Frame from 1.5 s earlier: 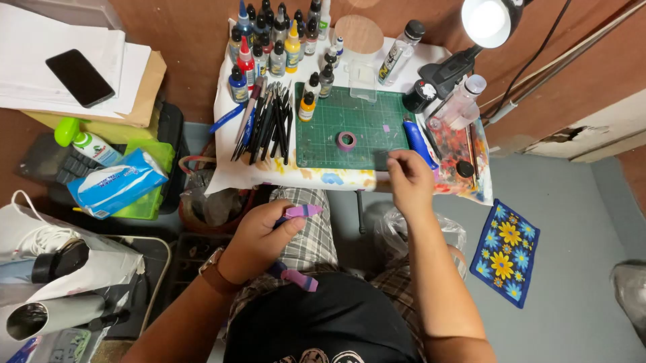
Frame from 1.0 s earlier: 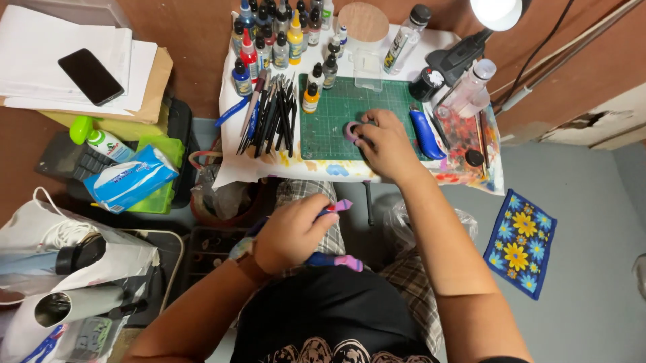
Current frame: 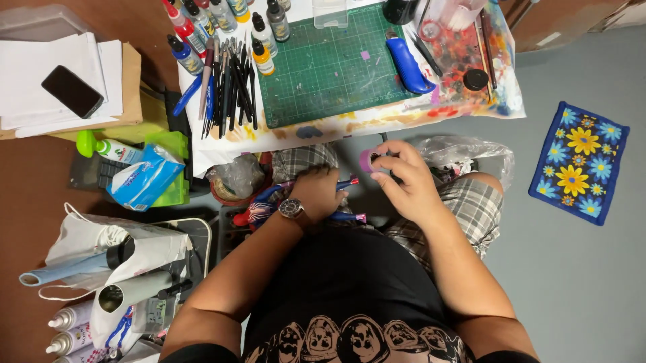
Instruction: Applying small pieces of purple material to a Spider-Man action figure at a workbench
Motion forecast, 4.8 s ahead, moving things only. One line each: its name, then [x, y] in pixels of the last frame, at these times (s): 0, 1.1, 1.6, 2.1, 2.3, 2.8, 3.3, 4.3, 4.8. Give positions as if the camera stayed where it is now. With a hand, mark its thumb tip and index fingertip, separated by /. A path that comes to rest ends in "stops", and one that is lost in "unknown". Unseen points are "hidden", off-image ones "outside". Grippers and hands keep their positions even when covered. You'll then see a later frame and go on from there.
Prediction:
purple masking tape roll: [370, 161] [351, 190] [354, 180] [340, 163] [346, 163] [322, 133] [309, 89] stops
Spider-Man action figure: [286, 203] [272, 203] [272, 203] [272, 203] [272, 203] [272, 203] [272, 203] [290, 213] [271, 225]
small purple tape piece: hidden hidden hidden hidden [370, 171] [391, 174] [411, 177] [420, 190] [425, 198]
left hand: [345, 194]/[334, 181] [361, 205]/[351, 191] [363, 190]/[353, 179] [356, 170]/[344, 169] [359, 172]/[348, 168] [335, 126]/[325, 130] [351, 141]/[338, 139] [338, 206]/[340, 202] [346, 234]/[344, 211]
right hand: [373, 173]/[373, 166] [364, 195]/[364, 163] [368, 179]/[371, 182] [395, 161]/[398, 154] [363, 174]/[363, 156] [363, 214]/[362, 214] [409, 180]/[426, 152] [364, 208]/[379, 175] [397, 232]/[420, 215]

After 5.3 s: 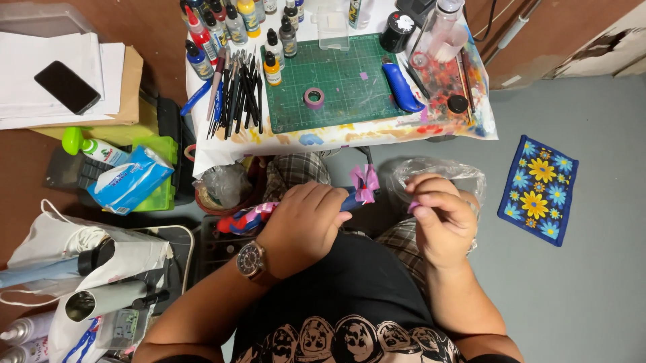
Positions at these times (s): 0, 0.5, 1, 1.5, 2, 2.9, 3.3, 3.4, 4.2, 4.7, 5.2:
Spider-Man action figure: [288, 210] [319, 212] [327, 216] [333, 218] [332, 221] [332, 221] [330, 220] [330, 220] [363, 174] [356, 184] [354, 173]
small purple tape piece: [414, 207] [383, 145] [377, 162] [381, 168] [387, 174] [383, 180] [386, 171] [394, 163] [426, 188] [405, 171] [385, 165]
left hand: [352, 218]/[345, 196] [366, 235]/[367, 214] [367, 242]/[371, 225] [366, 254]/[372, 233] [362, 252]/[370, 235] [362, 253]/[369, 233] [364, 253]/[371, 232] [365, 248]/[368, 227] [376, 169]/[376, 162] [375, 156]/[384, 151] [388, 182]/[373, 175]
right hand: [416, 212]/[421, 197] [426, 175]/[391, 127] [434, 194]/[378, 144] [396, 226]/[384, 153] [398, 214]/[388, 158] [388, 221]/[379, 167] [386, 221]/[388, 158] [390, 205]/[393, 148] [426, 192]/[436, 176] [411, 166]/[410, 163] [399, 167]/[416, 137]

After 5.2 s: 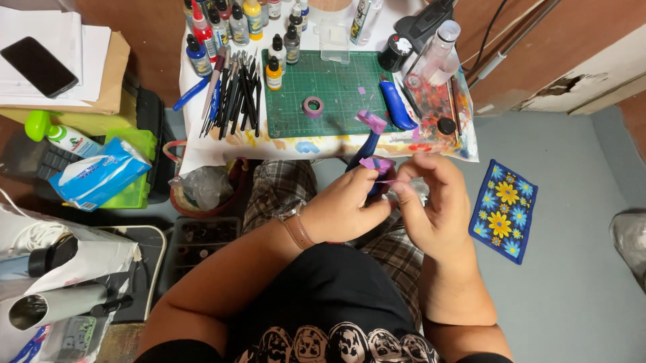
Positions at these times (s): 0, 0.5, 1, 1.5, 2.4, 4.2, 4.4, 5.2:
small purple tape piece: [389, 182] [398, 174] [408, 163] [401, 187] [401, 189] [375, 181] [375, 180] [368, 180]
left hand: [388, 197]/[373, 190] [388, 198]/[397, 186] [383, 202]/[404, 178] [390, 195]/[386, 174] [387, 191]/[386, 163] [372, 186]/[391, 173] [371, 186]/[390, 172] [367, 181]/[396, 173]
right hand: [401, 184]/[421, 157] [389, 191]/[426, 165] [374, 180]/[442, 173] [406, 191]/[424, 172] [407, 192]/[410, 194] [376, 178]/[378, 183] stops

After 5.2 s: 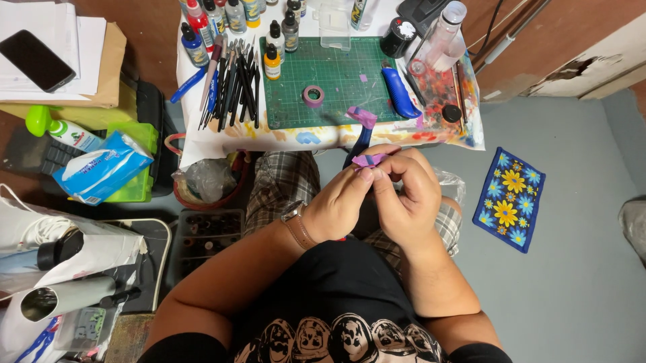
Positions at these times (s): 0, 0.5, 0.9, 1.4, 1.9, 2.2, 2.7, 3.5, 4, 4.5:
Spider-Man action figure: [353, 182] [354, 182] [361, 196] [363, 195] [362, 192] [357, 184] [357, 182] [356, 183] [351, 185] [340, 199]
small purple tape piece: [369, 168] [369, 167] [369, 165] [372, 165] [375, 167] [378, 172] [379, 175] [399, 145] [402, 145] [404, 138]
left hand: [368, 170]/[399, 161] [365, 164]/[397, 161] [361, 165]/[393, 143] [364, 166]/[396, 141] [368, 171]/[398, 144] [365, 175]/[395, 149] [368, 180]/[395, 154] [390, 169]/[400, 163] [398, 167]/[386, 174] [391, 166]/[390, 177]
right hand: [375, 166]/[378, 173] [373, 168]/[376, 174] [372, 167]/[376, 174] [374, 166]/[379, 175] [376, 169]/[383, 179] [378, 174]/[387, 184] [384, 174]/[396, 184] [404, 141]/[406, 134] [406, 142]/[407, 136] [422, 135]/[410, 128]

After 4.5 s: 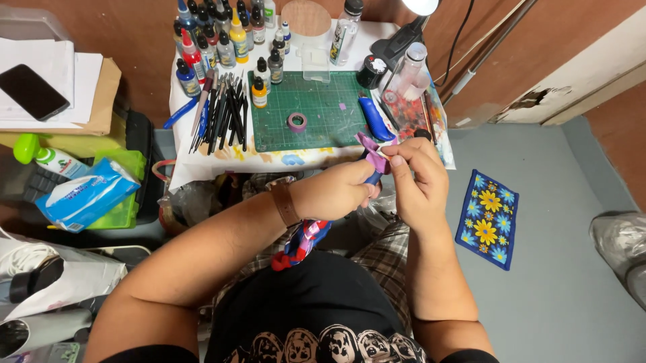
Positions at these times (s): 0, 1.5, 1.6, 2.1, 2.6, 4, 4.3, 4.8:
Spider-Man action figure: [325, 217] [342, 197] [343, 196] [337, 201] [329, 216] [250, 176] [260, 169] [261, 188]
small purple tape piece: [380, 158] [384, 220] [384, 221] [384, 214] [383, 202] [372, 215] [363, 224] [351, 227]
left hand: [370, 185]/[370, 195] [373, 228]/[374, 236] [376, 229]/[379, 238] [370, 208]/[366, 234] [371, 218]/[371, 226] [365, 230]/[351, 230] [339, 235]/[326, 231] [336, 242]/[316, 234]
right hand: [394, 155]/[384, 149] [376, 226]/[381, 210] [377, 226]/[381, 211] [375, 219]/[380, 209] [383, 209]/[385, 208] [387, 217]/[371, 227] [373, 222]/[365, 236] [361, 234]/[353, 237]

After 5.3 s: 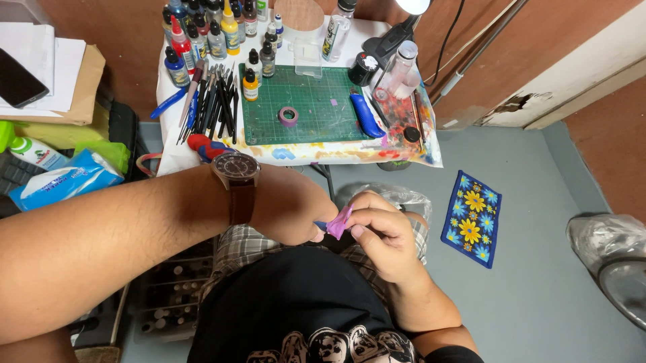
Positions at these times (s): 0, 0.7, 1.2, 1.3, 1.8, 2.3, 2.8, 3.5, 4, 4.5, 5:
purple masking tape roll: [288, 116] [288, 116] [288, 116] [288, 116] [288, 116] [288, 116] [288, 116] [288, 116] [283, 115] [324, 192] [412, 191]
Spider-Man action figure: [252, 179] [236, 143] [268, 195] [274, 197] [280, 190] [259, 162] [256, 159] [223, 203] [214, 210] [209, 200] [291, 213]
small purple tape piece: [341, 220] [342, 223] [330, 233] [329, 228] [322, 208] hidden hidden hidden hidden hidden hidden
left hand: [324, 230]/[301, 228] [322, 249]/[300, 233] [323, 265]/[283, 230] [322, 263]/[283, 234] [317, 237]/[293, 227] [314, 252]/[284, 242] [307, 248]/[287, 257] [300, 263]/[284, 252] [282, 228]/[267, 219] [277, 212]/[277, 206] [346, 243]/[343, 239]
right hand: [349, 228]/[341, 231] [344, 232]/[337, 235] [366, 248]/[354, 219] [358, 270]/[348, 225] [345, 273]/[343, 231] [338, 267]/[338, 230] [342, 262]/[333, 230] [344, 203]/[338, 188] [294, 128]/[289, 118] [327, 204]/[325, 197] [404, 203]/[408, 199]

